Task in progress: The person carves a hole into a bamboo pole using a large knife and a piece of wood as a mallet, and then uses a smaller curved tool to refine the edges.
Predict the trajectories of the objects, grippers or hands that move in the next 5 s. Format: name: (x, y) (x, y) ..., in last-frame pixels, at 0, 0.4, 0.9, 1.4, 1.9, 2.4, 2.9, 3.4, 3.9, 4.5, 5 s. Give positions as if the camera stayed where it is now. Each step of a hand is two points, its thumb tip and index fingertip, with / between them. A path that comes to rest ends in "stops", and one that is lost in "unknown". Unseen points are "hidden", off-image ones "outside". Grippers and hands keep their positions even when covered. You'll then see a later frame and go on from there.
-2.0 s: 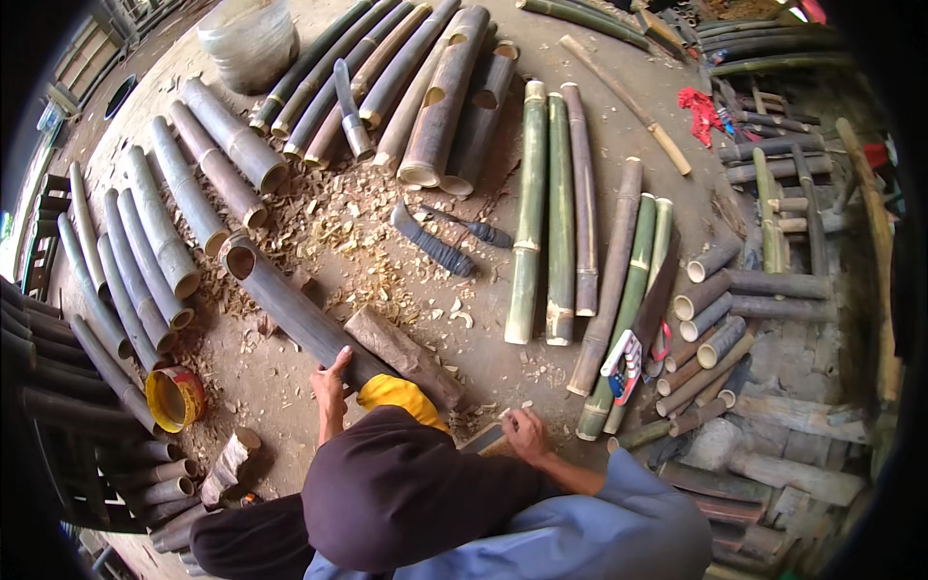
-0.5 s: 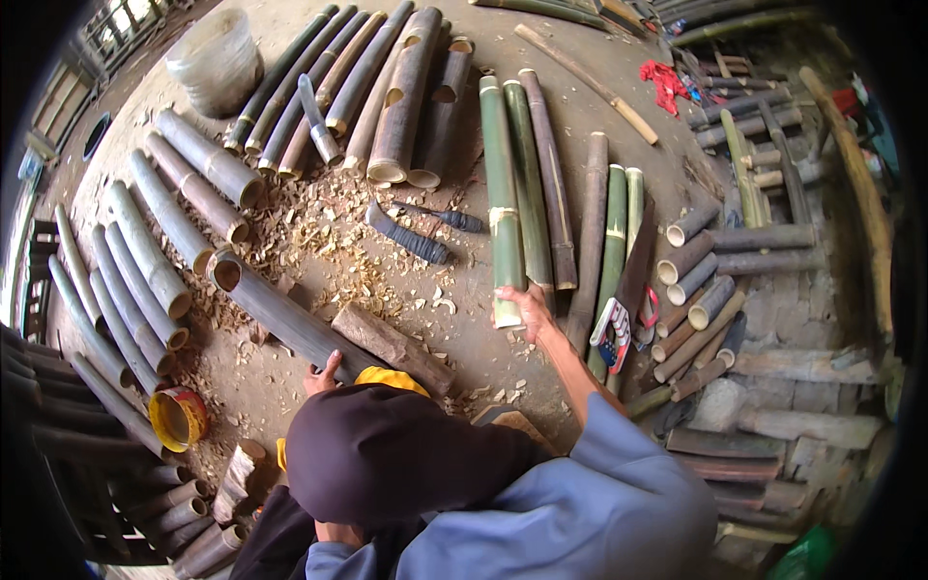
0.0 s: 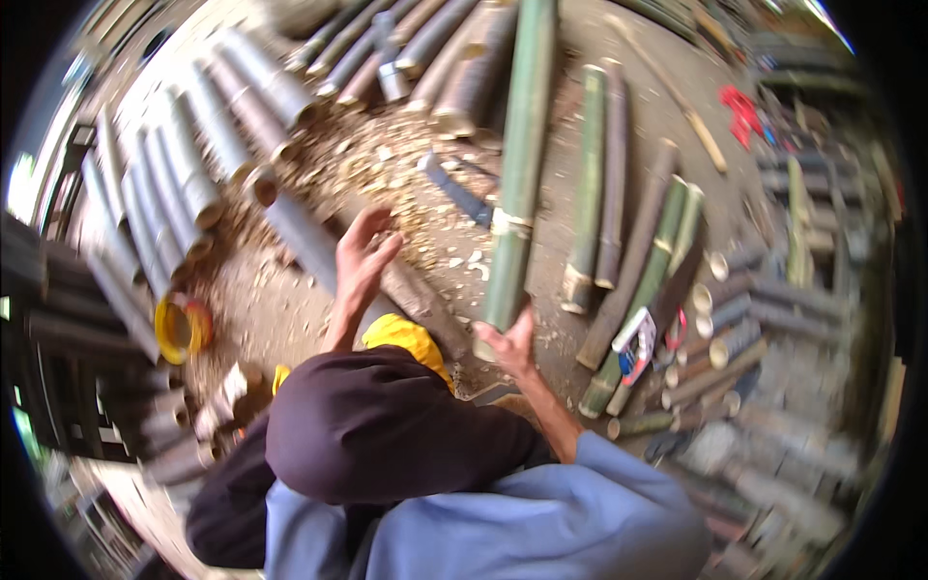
green bamboo pole with pale node ring: (519, 174) (369, 210) (140, 265) (139, 328) (146, 281) (151, 335) (205, 397) (227, 369) (231, 362) (234, 349) (235, 365)
large machete knife: (387, 58) (387, 58) (399, 60) (401, 55) (293, 228) (371, 209) (320, 222) (333, 219) (350, 198) (384, 233) (416, 250)
left hand: (399, 237)/(389, 213) (362, 210)/(363, 174) (182, 253)/(166, 256) (171, 308)/(162, 297) (186, 270)/(161, 281) (232, 303)/(208, 297) (250, 359)/(200, 326) (274, 361)/(213, 325) (284, 369)/(220, 327) (295, 371)/(226, 331) (297, 365)/(233, 332)
right hand: (481, 324)/(508, 286) (576, 265)/(569, 199) (415, 105)/(414, 82) (408, 73)/(413, 78) (364, 265)/(354, 234) (408, 270)/(414, 247) (370, 276)/(363, 257) (369, 275)/(365, 253) (392, 244)/(388, 219) (448, 217)/(432, 201) (477, 236)/(466, 221)

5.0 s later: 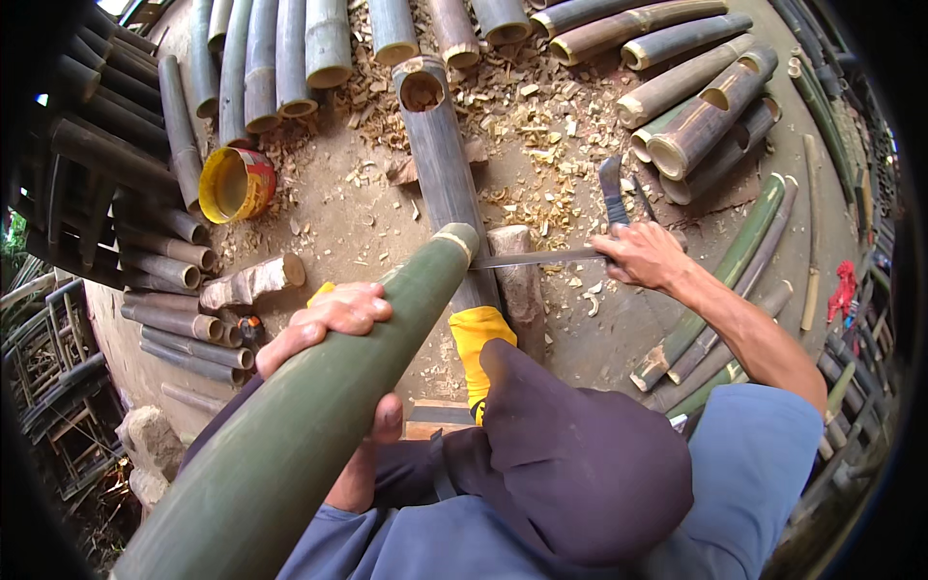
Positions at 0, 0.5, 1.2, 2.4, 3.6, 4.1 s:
green bamboo pole with pale node ring: (312, 399) (335, 93) (419, 25) outside stops
large machete knife: (551, 257) (603, 300) (606, 311) (315, 171) (375, 214) (390, 216)
wooden log mallet: (518, 290) (518, 290) (518, 290) (516, 280) (542, 274) (542, 253)
left hand: (411, 424)/(314, 326) (436, 243)/(414, 220) (438, 98)/(434, 98) (347, 235)/(347, 233) (337, 256)/(325, 260) (341, 246)/(331, 245)
right hand: (609, 269)/(608, 248) (599, 368)/(615, 362) (584, 369)/(595, 375) (516, 341)/(546, 303) (533, 308)/(560, 276) (522, 296)/(574, 225)

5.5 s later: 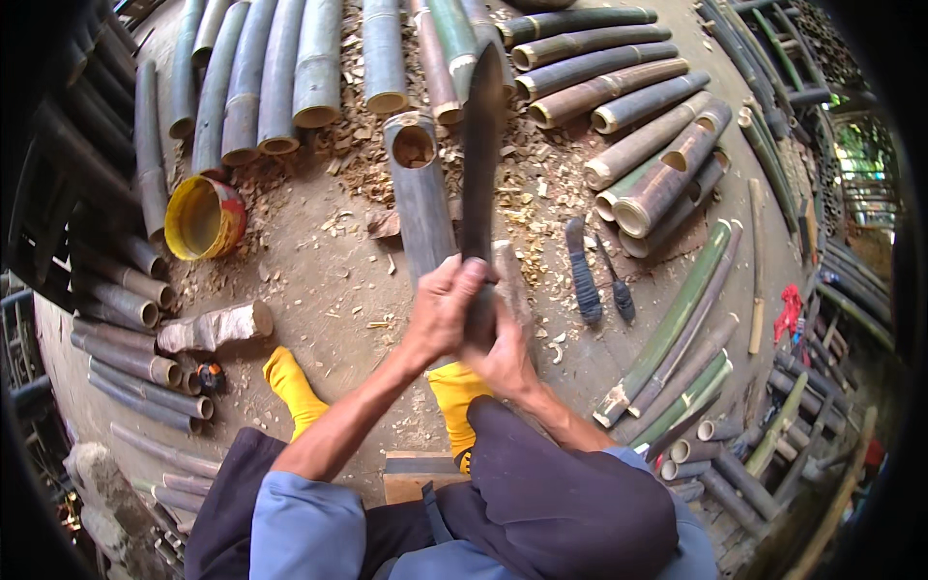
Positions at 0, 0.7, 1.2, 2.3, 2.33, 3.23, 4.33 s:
green bamboo pole with pale node ring: (455, 39) (455, 39) (462, 20) (170, 458) (173, 467) stops
olive-green bamboo pole: (677, 322) (677, 322) (677, 322) (677, 322) (677, 322) (677, 322) (685, 343)
large machete knife: (480, 188) (546, 135) (588, 104) (595, 94) (590, 96) (587, 101) (606, 119)
left hand: (478, 268)/(490, 272) (450, 211)/(438, 197) (512, 90)/(457, 65) (223, 433)/(228, 440) (222, 433)/(227, 440) (257, 334)/(238, 315) (361, 285)/(363, 268)
right hand: (452, 348)/(476, 285) (510, 228)/(530, 218) (569, 151)/(589, 155) (583, 128)/(596, 133) (586, 126)/(600, 132) (569, 146)/(585, 136) (616, 408)/(623, 391)

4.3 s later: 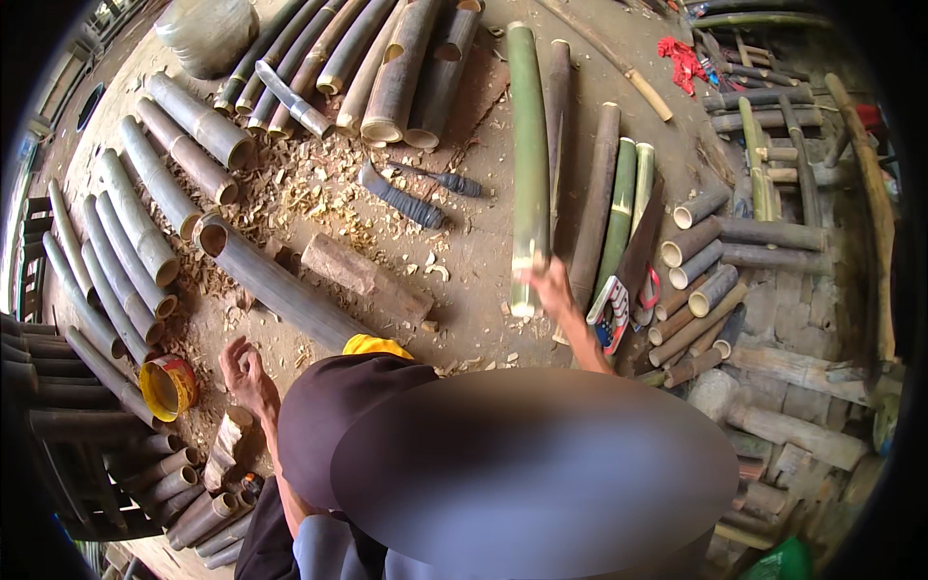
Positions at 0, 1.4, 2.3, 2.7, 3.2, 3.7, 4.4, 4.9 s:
olive-green bamboo pole: (529, 167) (101, 365) (161, 427) (170, 407) (161, 396) (160, 373) (125, 325) (147, 296)
large machete knife: (293, 99) (277, 83) (262, 261) (269, 252) (275, 252) (283, 234) (340, 218) (376, 254)
left hand: (249, 349)/(242, 338) (158, 360)/(145, 359) (201, 515)/(129, 437) (224, 519)/(136, 430) (227, 510)/(135, 419) (233, 508)/(136, 418) (243, 494)/(146, 430) (282, 317)/(255, 314)
right hand: (518, 272)/(524, 252) (320, 130)/(331, 111) (312, 307)/(305, 289) (314, 302)/(306, 284) (314, 304)/(308, 285) (349, 249)/(340, 228) (415, 180)/(400, 169) (425, 308)/(432, 301)

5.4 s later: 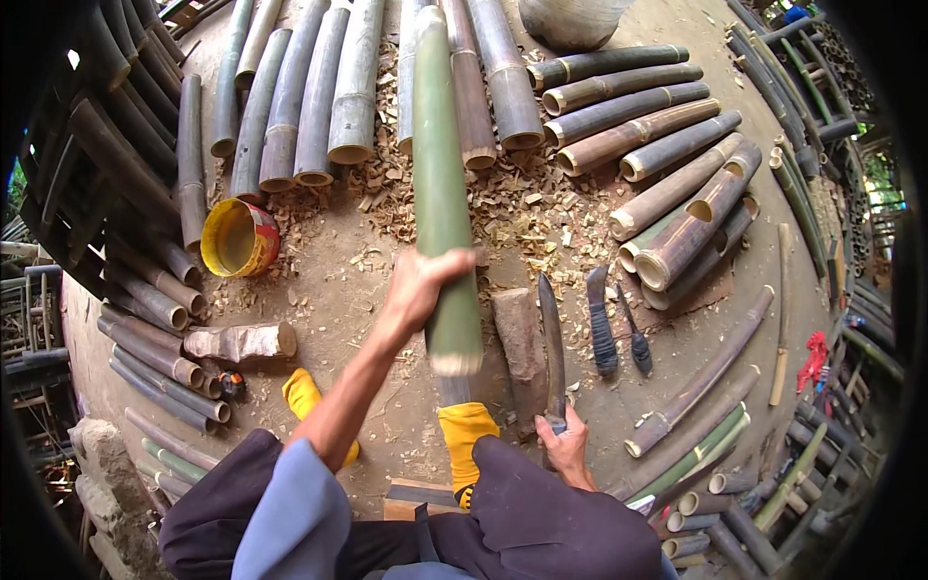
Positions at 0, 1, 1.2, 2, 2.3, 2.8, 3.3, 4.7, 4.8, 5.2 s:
olive-green bamboo pole: (441, 196) (472, 70) stops
large machete knife: (554, 355) (200, 273) (203, 282) (340, 323) (395, 312) (395, 319) (390, 323) (390, 320) (384, 323) (390, 335)
wooden log mallet: (521, 357) (517, 337) (524, 350) (544, 342) (519, 339) (513, 342) (577, 234) (475, 346) (487, 351) (556, 336)
left hand: (465, 254)/(460, 256) (200, 329)/(187, 321) (189, 332)/(172, 317) (287, 356)/(283, 356) (346, 323)/(326, 328) (351, 326)/(332, 324) (355, 329)/(330, 329) (355, 328)/(335, 322) (343, 335)/(331, 325) (338, 363)/(332, 354)
right hand: (538, 418)/(545, 418) (508, 387)/(546, 344) (510, 386)/(550, 347) (520, 389)/(571, 332) (506, 382)/(549, 310) (505, 385)/(542, 315) (526, 337)/(603, 232) (489, 386)/(501, 311) (501, 394)/(511, 320) (529, 384)/(561, 333)

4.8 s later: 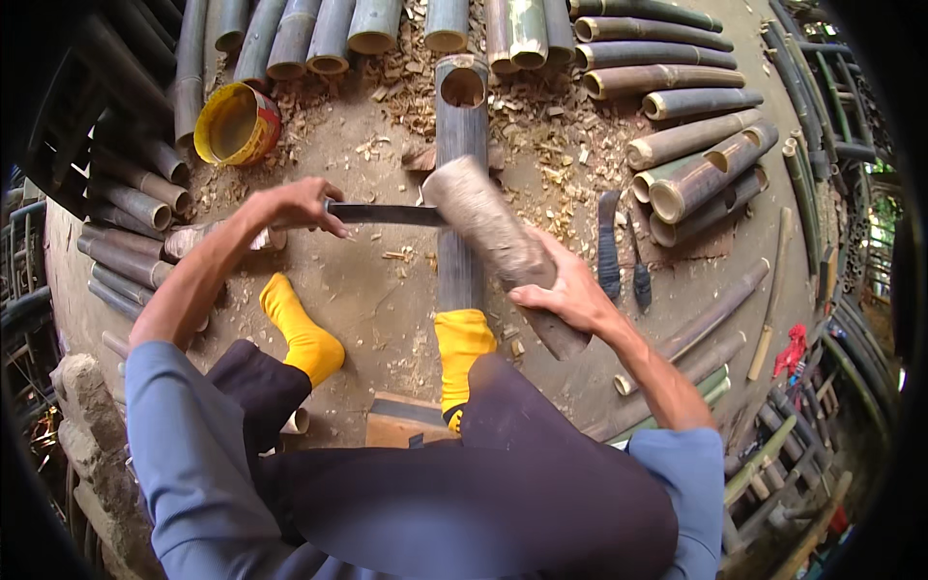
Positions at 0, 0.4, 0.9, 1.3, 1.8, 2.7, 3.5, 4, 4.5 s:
large machete knife: (389, 215) (393, 230) (403, 275) (406, 272) (404, 271) (400, 267) (399, 252) (405, 244) (408, 232)
wooden log mallet: (502, 249) (571, 246) (526, 291) (525, 289) (525, 289) (506, 369) (463, 296) (454, 413) (448, 282)
left hand: (344, 223)/(331, 214) (334, 256)/(327, 246) (328, 279)/(326, 265) (325, 274)/(327, 259) (322, 271)/(326, 257) (317, 265)/(325, 249) (324, 247)/(328, 235) (329, 239)/(335, 227) (332, 227)/(334, 218)
right hand: (518, 291)/(530, 220) (544, 287)/(577, 243) (511, 335)/(550, 297) (513, 335)/(551, 295) (516, 334)/(554, 292) (545, 334)/(514, 316) (526, 320)/(497, 285) (506, 349)/(484, 309) (506, 304)/(499, 259)

